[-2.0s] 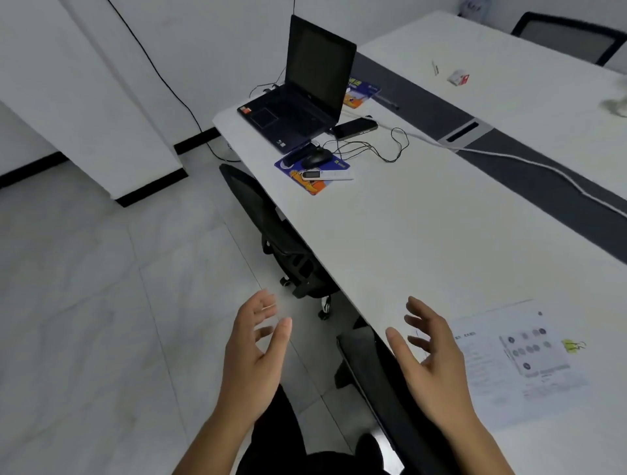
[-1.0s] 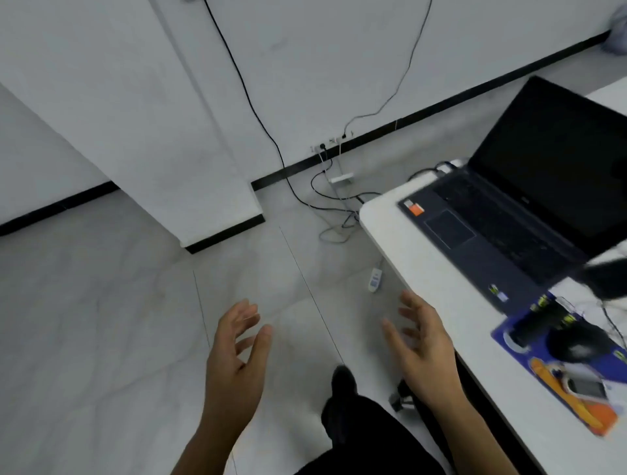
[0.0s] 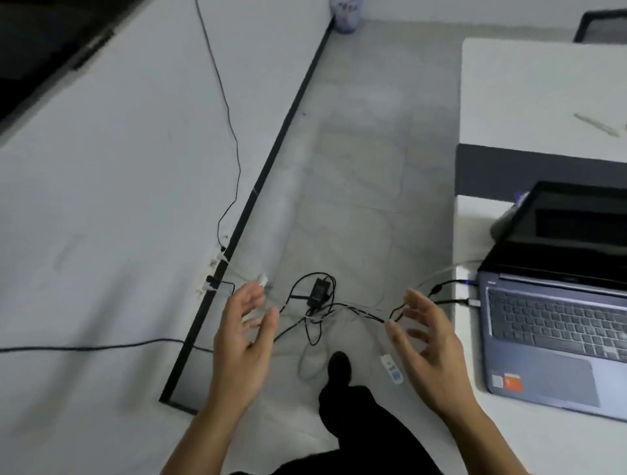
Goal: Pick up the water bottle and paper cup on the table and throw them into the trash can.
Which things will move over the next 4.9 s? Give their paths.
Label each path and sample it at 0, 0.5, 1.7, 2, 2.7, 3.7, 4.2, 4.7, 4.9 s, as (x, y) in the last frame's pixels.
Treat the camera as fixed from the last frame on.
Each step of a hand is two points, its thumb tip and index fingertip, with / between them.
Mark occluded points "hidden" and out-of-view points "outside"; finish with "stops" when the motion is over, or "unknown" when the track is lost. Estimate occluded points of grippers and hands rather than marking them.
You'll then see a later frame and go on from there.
left hand: (275, 310)/(264, 283) (305, 121)/(300, 102) outside outside outside outside outside outside outside
right hand: (390, 326)/(406, 291) (386, 144)/(404, 126) outside outside outside outside outside outside outside

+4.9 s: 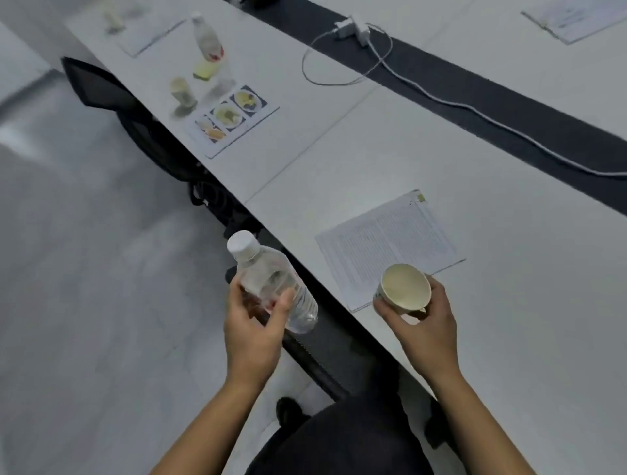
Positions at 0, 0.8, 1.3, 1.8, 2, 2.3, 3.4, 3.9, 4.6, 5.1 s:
clear water bottle with red and white label: (275, 286) outside outside outside outside outside outside outside outside outside
white paper cup: (403, 291) (20, 280) outside outside outside outside outside outside outside outside
left hand: (293, 291)/(262, 270) outside outside outside outside outside outside outside outside outside
right hand: (376, 304)/(412, 275) (15, 306)/(20, 260) outside outside outside outside outside outside outside outside

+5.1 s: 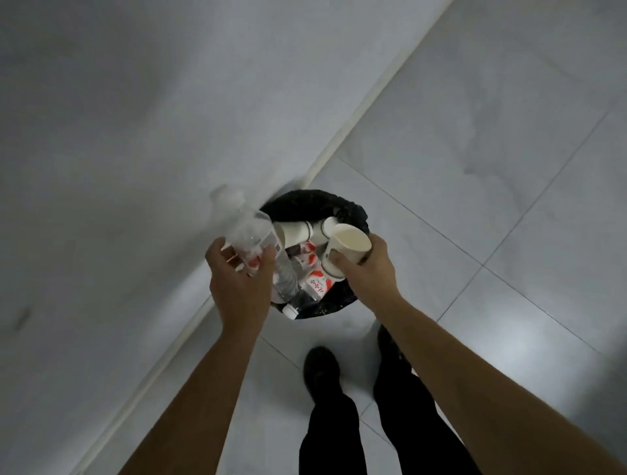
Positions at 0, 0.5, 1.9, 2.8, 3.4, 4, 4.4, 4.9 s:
clear water bottle with red and white label: (260, 250) (281, 245) hidden hidden hidden hidden hidden hidden
white paper cup: (346, 249) (317, 234) stops
left hand: (274, 249)/(232, 238) (287, 243)/(259, 230) unknown
right hand: (332, 252)/(362, 234) (340, 229)/(347, 219) unknown

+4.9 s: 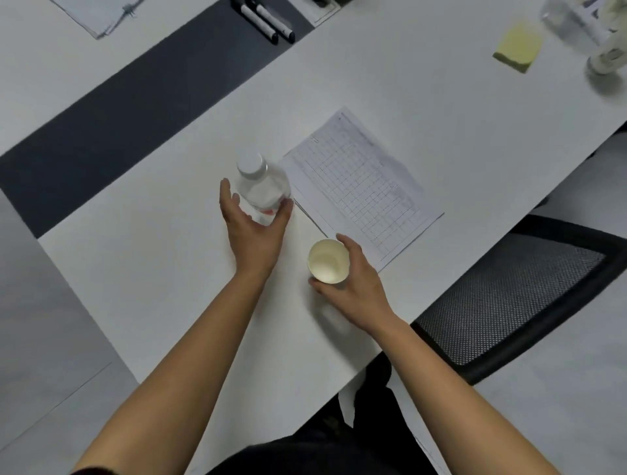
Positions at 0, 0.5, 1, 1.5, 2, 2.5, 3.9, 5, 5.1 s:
clear water bottle with red and white label: (264, 188) (198, 284) outside outside hidden hidden outside outside outside
white paper cup: (328, 261) (433, 276) outside outside outside outside outside outside outside
left hand: (289, 201)/(233, 182) (255, 300)/(184, 272) outside outside outside unknown
right hand: (312, 281)/(339, 234) (402, 311)/(451, 241) outside outside outside outside outside outside outside

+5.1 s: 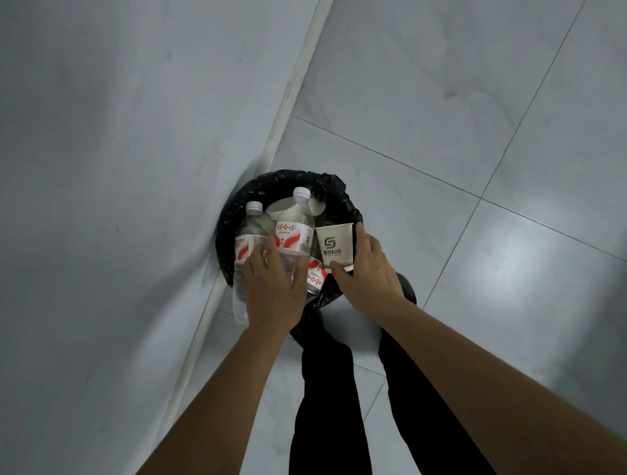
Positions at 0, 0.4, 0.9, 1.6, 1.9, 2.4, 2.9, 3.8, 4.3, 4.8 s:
clear water bottle with red and white label: (293, 235) (289, 251) (289, 251) hidden hidden hidden hidden hidden hidden hidden
right hand: (331, 261)/(359, 221) outside unknown

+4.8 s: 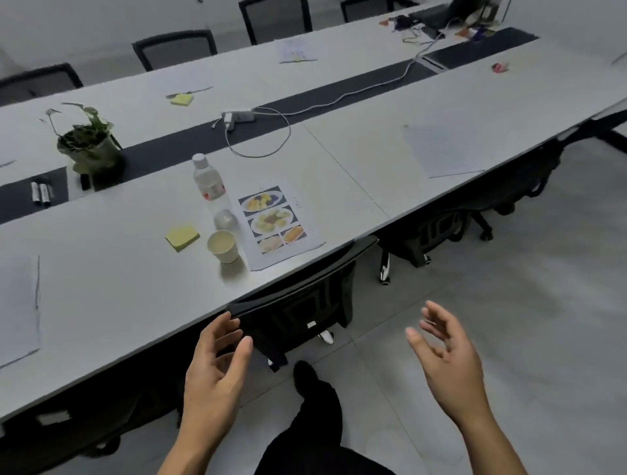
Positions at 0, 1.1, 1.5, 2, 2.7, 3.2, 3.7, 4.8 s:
clear water bottle with red and white label: (213, 191) (213, 191) (228, 171) (290, 173) (175, 461) outside outside outside
white paper cup: (223, 246) (223, 246) (209, 235) (207, 270) outside outside hidden hidden
left hand: (247, 340)/(234, 312) (245, 240)/(194, 253) (223, 225)/(194, 235) (239, 249)/(184, 273) outside unknown
right hand: (410, 331)/(424, 302) (212, 202)/(223, 167) (224, 187)/(229, 171) (290, 198)/(285, 170) outside/(162, 465) outside outside outside

